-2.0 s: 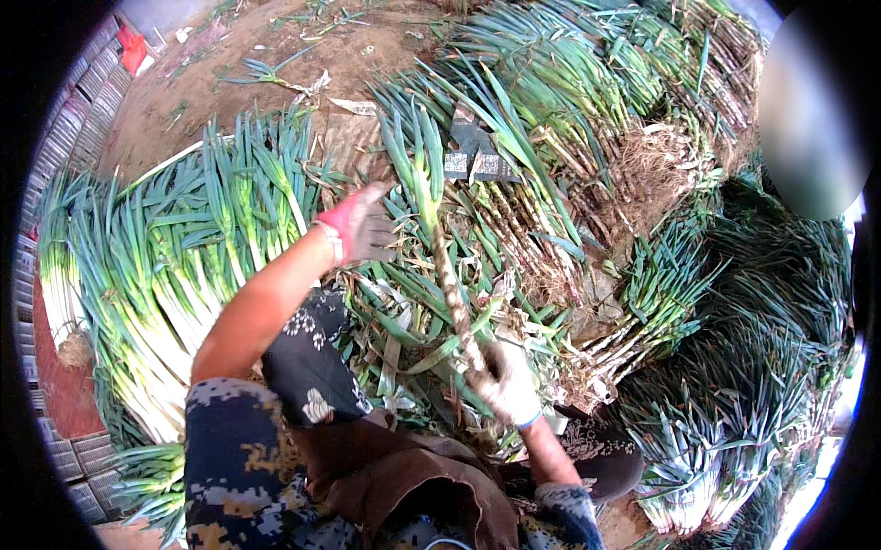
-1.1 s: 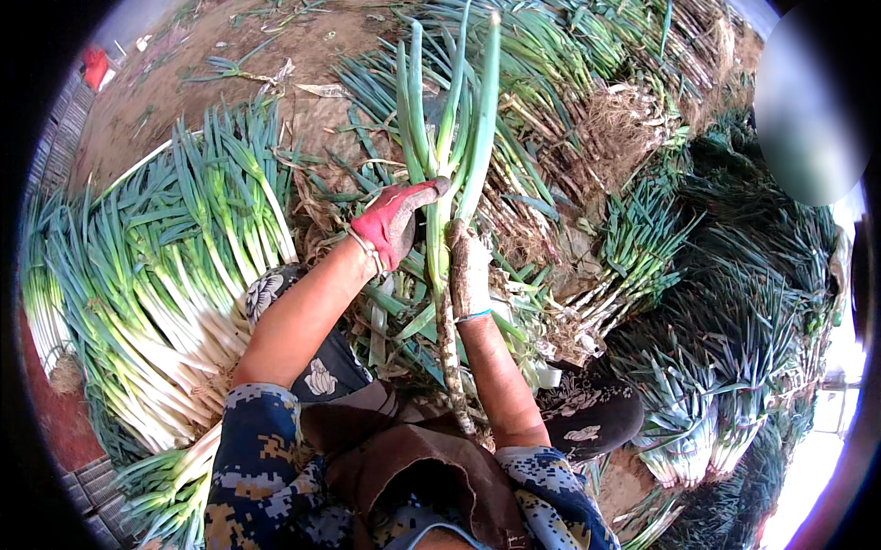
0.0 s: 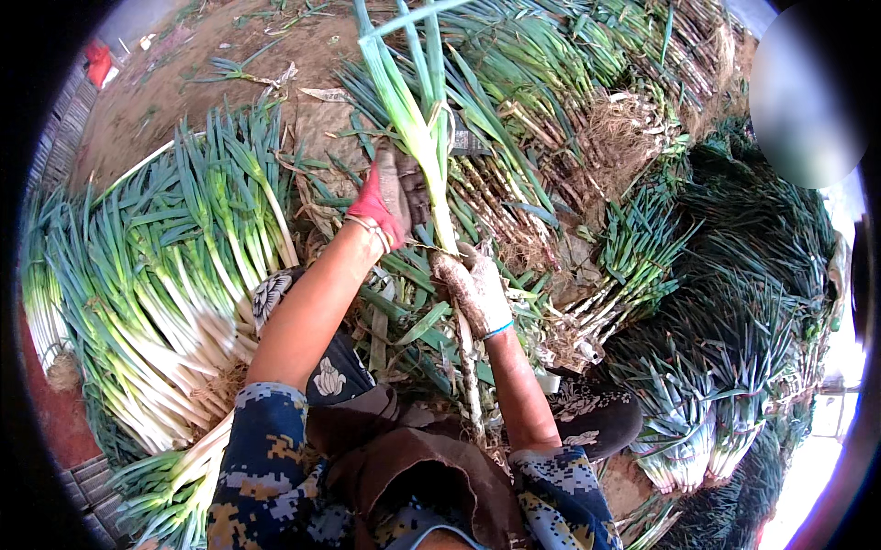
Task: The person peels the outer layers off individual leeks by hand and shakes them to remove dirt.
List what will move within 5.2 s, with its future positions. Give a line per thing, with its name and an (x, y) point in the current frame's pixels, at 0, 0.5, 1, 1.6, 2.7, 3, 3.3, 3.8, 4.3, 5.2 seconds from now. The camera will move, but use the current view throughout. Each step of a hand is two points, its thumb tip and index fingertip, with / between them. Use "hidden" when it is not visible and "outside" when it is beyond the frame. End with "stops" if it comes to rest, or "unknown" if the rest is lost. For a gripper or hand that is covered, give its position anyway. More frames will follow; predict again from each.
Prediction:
leek with fanned green leaves: (442, 220) (442, 232) (440, 240) (414, 230) (394, 191) (360, 185) (225, 180) (206, 262) hidden hidden
leek with a long bent leaf: hidden hidden hidden hidden hidden hidden hidden (467, 182) (461, 176) (426, 238)
left hand: (398, 137)/(439, 153) (431, 153)/(451, 160) (418, 151)/(446, 154) (375, 122)/(399, 126) (395, 123)/(402, 124) (366, 133)/(392, 127) (245, 124)/(262, 118) (221, 281)/(221, 287) (247, 214)/(248, 216) (412, 170)/(428, 172)
right hand: (439, 258)/(438, 262) (458, 263)/(444, 268) (451, 347)/(442, 344) (493, 352)/(496, 322) (482, 436)/(472, 426) (473, 356)/(486, 329) (464, 301)/(472, 288) (502, 240)/(518, 226) (478, 234)/(485, 228) (449, 317)/(443, 306)

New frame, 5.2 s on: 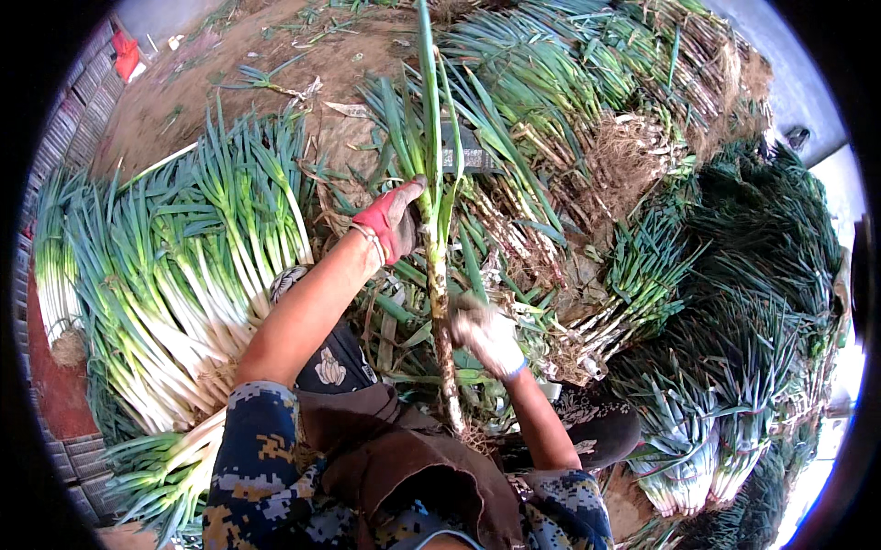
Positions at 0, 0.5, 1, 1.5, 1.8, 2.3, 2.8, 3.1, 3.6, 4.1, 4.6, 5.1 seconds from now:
leek with a long bent leaf: (435, 247) (442, 260) (450, 256) (457, 255) (458, 255) (457, 257) (445, 240) (441, 244) (458, 272) (456, 264) (436, 251) (424, 250)
left hand: (424, 180)/(439, 184) (430, 195)/(442, 200) (437, 194)/(435, 188) (455, 198)/(445, 184) (452, 197)/(446, 184) (445, 187)/(452, 186) (421, 171)/(444, 170) (419, 165)/(450, 183) (450, 191)/(464, 201) (449, 190)/(466, 195) (414, 149)/(432, 156) (405, 151)/(414, 154)
right hand: (453, 318)/(448, 311) (445, 272)/(440, 276) (477, 358)/(496, 333) (449, 245)/(450, 254) (467, 277)/(458, 268) (470, 262)/(473, 257) (530, 365)/(540, 365) (492, 309)/(498, 293) (442, 277)/(456, 276) (460, 290)/(442, 294) (476, 388)/(479, 380) (502, 355)/(529, 325)

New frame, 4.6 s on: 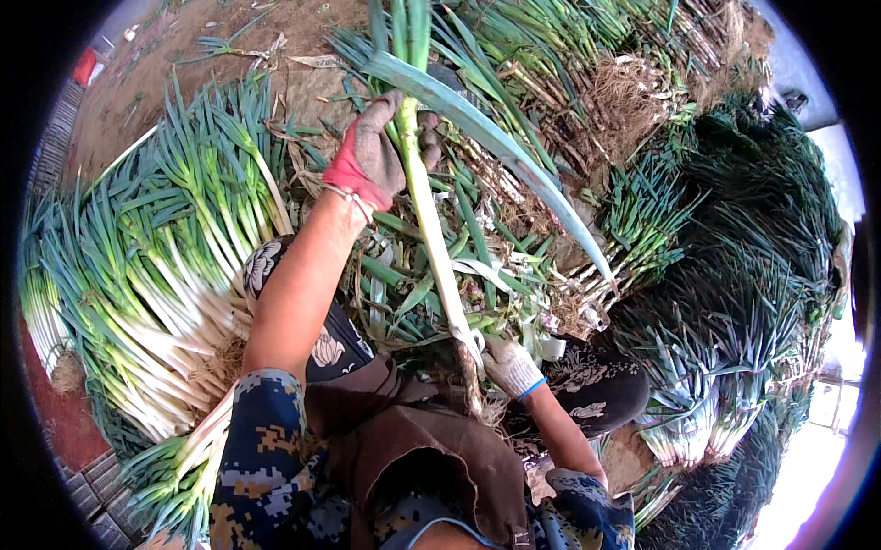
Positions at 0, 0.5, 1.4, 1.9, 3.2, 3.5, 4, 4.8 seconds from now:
leek with a long bent leaf: (424, 206) (412, 207) (410, 151) (435, 115) (130, 228) (169, 312) (83, 330) hidden
left hand: (392, 93)/(413, 100) (381, 97)/(392, 100) (406, 101)/(418, 117) (430, 78)/(442, 93) (92, 181)/(118, 173) (172, 298)/(177, 300) (78, 327)/(85, 318) (236, 154)/(238, 142)
right hand: (478, 352)/(479, 342) (505, 317)/(532, 283) (435, 295)/(424, 291) (479, 374)/(472, 374) (459, 350)/(471, 339) (459, 340)/(471, 329) (458, 337)/(470, 325) (469, 285)/(482, 262)

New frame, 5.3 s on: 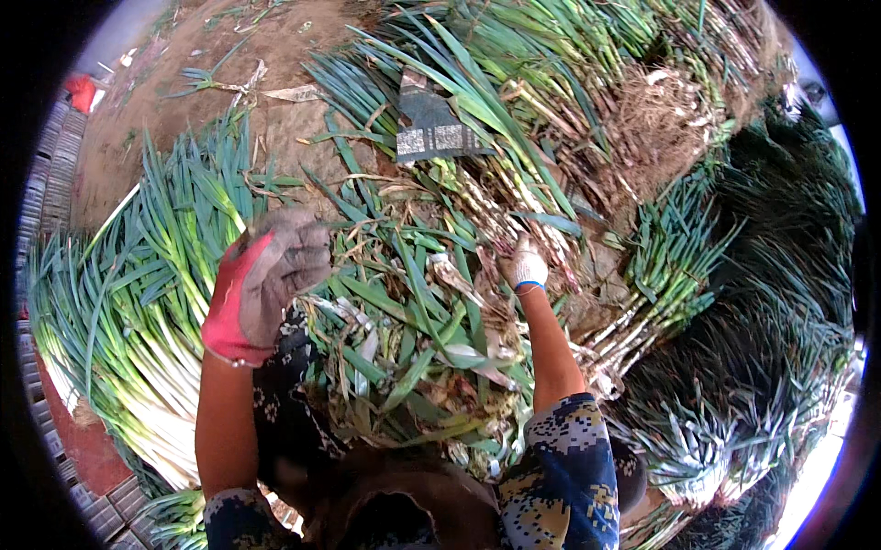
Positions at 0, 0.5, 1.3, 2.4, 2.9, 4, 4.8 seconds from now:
leek with crumpled leaves: (465, 192) (436, 214) (399, 332) (361, 360) (379, 365) (429, 367) (412, 363)
left hand: (278, 226)/(301, 216) (305, 230)/(329, 220) (342, 236)/(376, 223) (329, 236)/(405, 250) (325, 215)/(417, 233) (415, 292)/(456, 268) (407, 275)/(410, 238)
right hand: (503, 259)/(525, 233) (478, 301)/(484, 288) (416, 378)/(423, 333) (486, 427)/(511, 404) (383, 401)/(379, 387) (403, 422)/(384, 409) (395, 388)/(429, 345)

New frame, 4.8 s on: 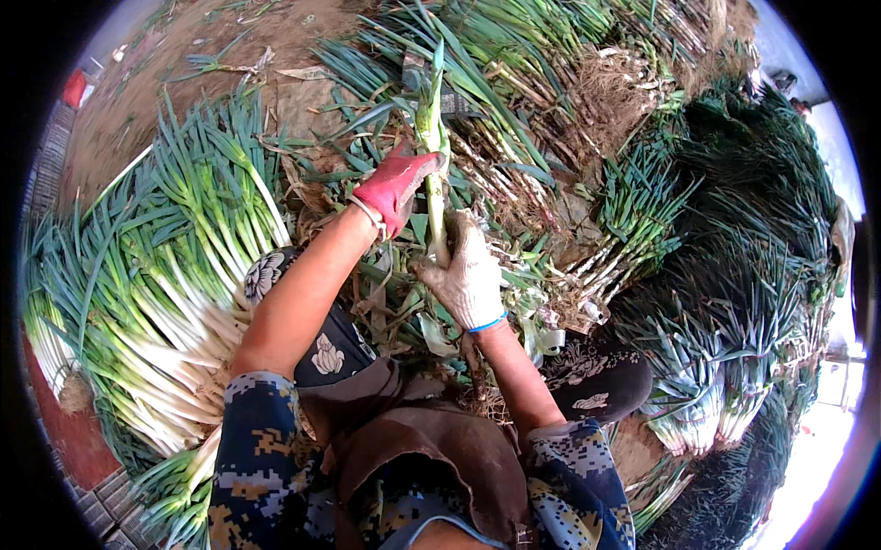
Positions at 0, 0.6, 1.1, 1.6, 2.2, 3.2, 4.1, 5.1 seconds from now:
leek with crumpled leaves: (439, 234) (418, 207) (415, 201) (435, 191) (425, 187) (378, 281) (159, 323) hidden
left hand: (439, 158)/(436, 142) (410, 119)/(414, 117) (393, 103)/(401, 105) (440, 150)/(450, 163) (433, 142)/(435, 149) (365, 324)/(353, 298) (175, 355)/(182, 357) (384, 142)/(392, 135)
right hand: (425, 258)/(455, 212) (513, 305)/(521, 299) (503, 268)/(492, 249) (455, 195)/(429, 215) (471, 393)/(467, 366) (479, 220)/(482, 219) (537, 267)/(537, 263) (495, 202)/(506, 196)

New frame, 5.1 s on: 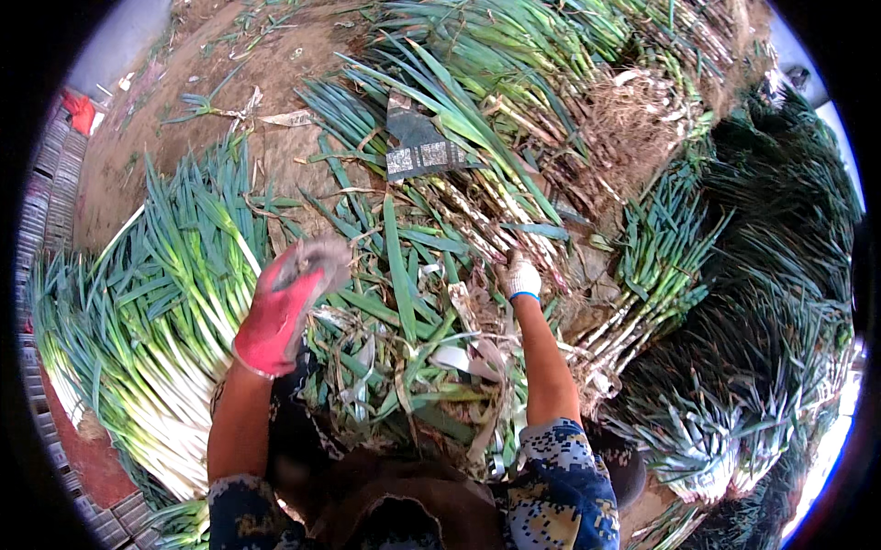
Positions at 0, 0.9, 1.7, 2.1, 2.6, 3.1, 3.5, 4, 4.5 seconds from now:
leek with slim upright leaves: (443, 199) (414, 268) (389, 328) (398, 340) (398, 310) (407, 317) (418, 307) (399, 266) (393, 341)
left hand: (324, 266)/(337, 249) (332, 231)/(349, 232) (371, 253)/(388, 246) (376, 254)/(406, 244) (366, 252)/(403, 236) (401, 268)/(428, 255) (391, 230)/(434, 236) (385, 219)/(417, 213) (372, 228)/(435, 239)
right hand: (499, 264)/(512, 255) (461, 379)/(467, 366) (395, 330)/(393, 313) (416, 359)/(403, 364) (453, 425)/(468, 396) (402, 292)/(434, 274) (438, 282)/(446, 265) (425, 293)/(417, 284) (454, 484)/(473, 460)

